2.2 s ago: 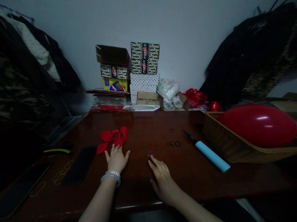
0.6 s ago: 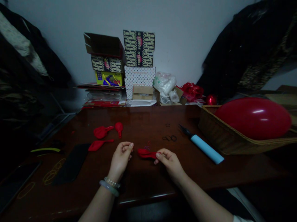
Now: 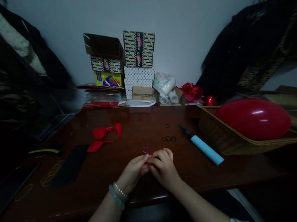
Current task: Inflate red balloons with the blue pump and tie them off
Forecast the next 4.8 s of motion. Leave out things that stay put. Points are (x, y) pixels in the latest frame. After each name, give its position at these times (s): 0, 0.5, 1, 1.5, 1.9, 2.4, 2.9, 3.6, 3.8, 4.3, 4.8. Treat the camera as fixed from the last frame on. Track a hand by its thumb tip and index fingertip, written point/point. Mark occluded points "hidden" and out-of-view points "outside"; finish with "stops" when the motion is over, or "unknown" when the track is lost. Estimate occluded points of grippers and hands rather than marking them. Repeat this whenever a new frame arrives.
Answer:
red balloon: (149, 160) (140, 159) (141, 159) (133, 154) (127, 151) (120, 149) (117, 148) (119, 148) (120, 149) (121, 149) (111, 156)
blue hand pump: (204, 147) (204, 147) (204, 147) (204, 147) (203, 146) (195, 146) (168, 146) (153, 158) (153, 158) (153, 158) (149, 161)
left hand: (148, 156)/(152, 156) (142, 153)/(143, 153) (145, 152)/(154, 149) (132, 145)/(137, 141) (128, 145)/(128, 136) (118, 143)/(125, 136) (116, 142)/(122, 136) (117, 142)/(125, 137) (117, 142)/(126, 138) (128, 143)/(134, 140) (123, 140)/(131, 137)
right hand: (152, 164)/(148, 162) (152, 165)/(146, 164) (151, 164)/(147, 162) (177, 145)/(181, 134) (191, 143)/(200, 135) (191, 147)/(195, 141) (168, 150)/(168, 137) (157, 164)/(153, 149) (157, 165)/(153, 150) (157, 165)/(153, 149) (154, 170)/(149, 152)

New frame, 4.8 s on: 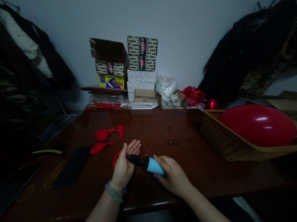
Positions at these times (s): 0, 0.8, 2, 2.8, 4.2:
red balloon: (116, 159) (109, 159) (90, 152) (100, 151) (92, 153)
blue hand pump: (155, 166) (152, 170) (149, 170) (146, 171) (148, 168)
left hand: (127, 144)/(135, 140) (119, 145)/(119, 157) (113, 143)/(114, 156) (120, 144)/(120, 157) (109, 142)/(110, 156)
right hand: (158, 175)/(154, 156) (155, 180)/(151, 161) (151, 182)/(149, 162) (147, 182)/(145, 164) (150, 179)/(148, 159)

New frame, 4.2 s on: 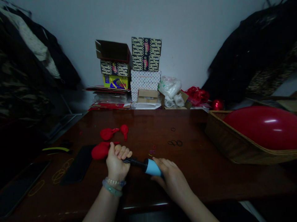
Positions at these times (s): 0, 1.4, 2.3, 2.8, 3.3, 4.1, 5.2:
red balloon: (100, 152) (103, 151) (103, 150) (91, 149) (104, 150) (100, 140) (102, 140)
left hand: (115, 142)/(116, 155) (116, 141)/(118, 152) (118, 141)/(117, 155) (113, 140)/(113, 154) (122, 142)/(124, 156) (118, 134)/(117, 146) (121, 135)/(121, 148)

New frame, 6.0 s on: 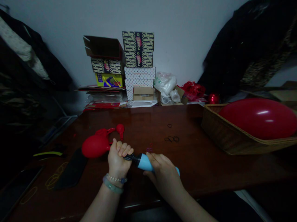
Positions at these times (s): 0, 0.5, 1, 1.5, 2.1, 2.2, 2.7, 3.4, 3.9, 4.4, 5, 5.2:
red balloon: (95, 146) (89, 145) (87, 147) (91, 145) (87, 142) (84, 144) (94, 144) (75, 148) (88, 148) (86, 149) (83, 151) (91, 149)
blue hand pump: (147, 163) (147, 163) (150, 161) (145, 162) (147, 164) (149, 165) (147, 165) (149, 164) (146, 165) (142, 168) (150, 162) (147, 165)
left hand: (117, 138)/(117, 151) (111, 137)/(111, 149) (108, 138)/(107, 149) (114, 137)/(115, 151) (110, 135)/(110, 149) (107, 135)/(107, 148) (115, 137)/(116, 150) (102, 137)/(101, 149) (114, 139)/(114, 151) (110, 139)/(110, 152) (108, 140)/(107, 151) (116, 140)/(116, 152)
right hand: (147, 173)/(146, 153) (148, 174)/(145, 154) (153, 170)/(149, 152) (146, 171)/(145, 153) (148, 177)/(145, 156) (150, 177)/(147, 157) (148, 175)/(147, 156) (152, 174)/(147, 155) (147, 175)/(145, 156) (143, 180)/(142, 159) (153, 171)/(149, 153) (149, 175)/(146, 156)

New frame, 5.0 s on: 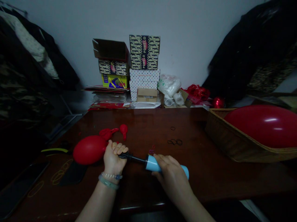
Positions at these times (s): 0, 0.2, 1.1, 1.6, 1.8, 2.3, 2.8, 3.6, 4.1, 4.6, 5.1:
red balloon: (90, 150) (98, 147) (87, 149) (95, 146) (91, 144) (86, 147) (96, 141) (95, 143) (88, 143) (81, 145) (91, 146)
blue hand pump: (154, 164) (151, 166) (156, 166) (150, 169) (152, 168) (152, 169) (148, 169) (150, 169) (150, 168) (152, 167) (149, 167)
left hand: (113, 140)/(113, 151) (121, 141)/(121, 152) (112, 139)/(111, 150) (122, 140)/(122, 152) (116, 138)/(115, 150) (114, 138)/(111, 149) (122, 138)/(120, 150) (120, 138)/(119, 150) (114, 137)/(112, 149) (112, 136)/(110, 148) (120, 138)/(120, 150)
right hand: (157, 174)/(153, 155) (153, 177)/(150, 158) (158, 177)/(154, 157) (151, 179)/(148, 159) (154, 180)/(150, 159) (153, 180)/(149, 160) (148, 181)/(146, 160) (152, 180)/(149, 160) (151, 182)/(148, 159) (154, 177)/(151, 157) (150, 179)/(148, 159)

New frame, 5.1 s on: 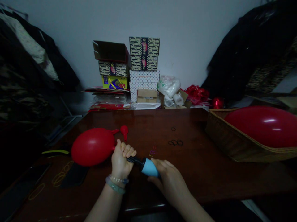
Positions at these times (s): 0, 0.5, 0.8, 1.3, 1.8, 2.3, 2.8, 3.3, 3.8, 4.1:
red balloon: (93, 147) (84, 148) (94, 147) (86, 147) (86, 146) (85, 150) (79, 158) (93, 157) (78, 151) (88, 149)
blue hand pump: (150, 168) (155, 167) (152, 168) (151, 168) (154, 168) (150, 166) (158, 162) (156, 178) (154, 181) (157, 181)
left hand: (122, 139)/(122, 152) (111, 139)/(110, 150) (121, 140)/(120, 151) (116, 138)/(116, 151) (115, 139)/(114, 151) (118, 138)/(119, 152) (111, 139)/(113, 151) (125, 146)/(127, 162) (114, 140)/(112, 154) (119, 141)/(118, 156)
right hand: (152, 180)/(149, 160) (158, 177)/(153, 157) (154, 178)/(152, 158) (152, 180)/(149, 159) (156, 178)/(152, 158) (152, 176)/(149, 157) (161, 168)/(159, 157) (157, 186)/(157, 174) (158, 190)/(156, 175) (158, 189)/(157, 176)

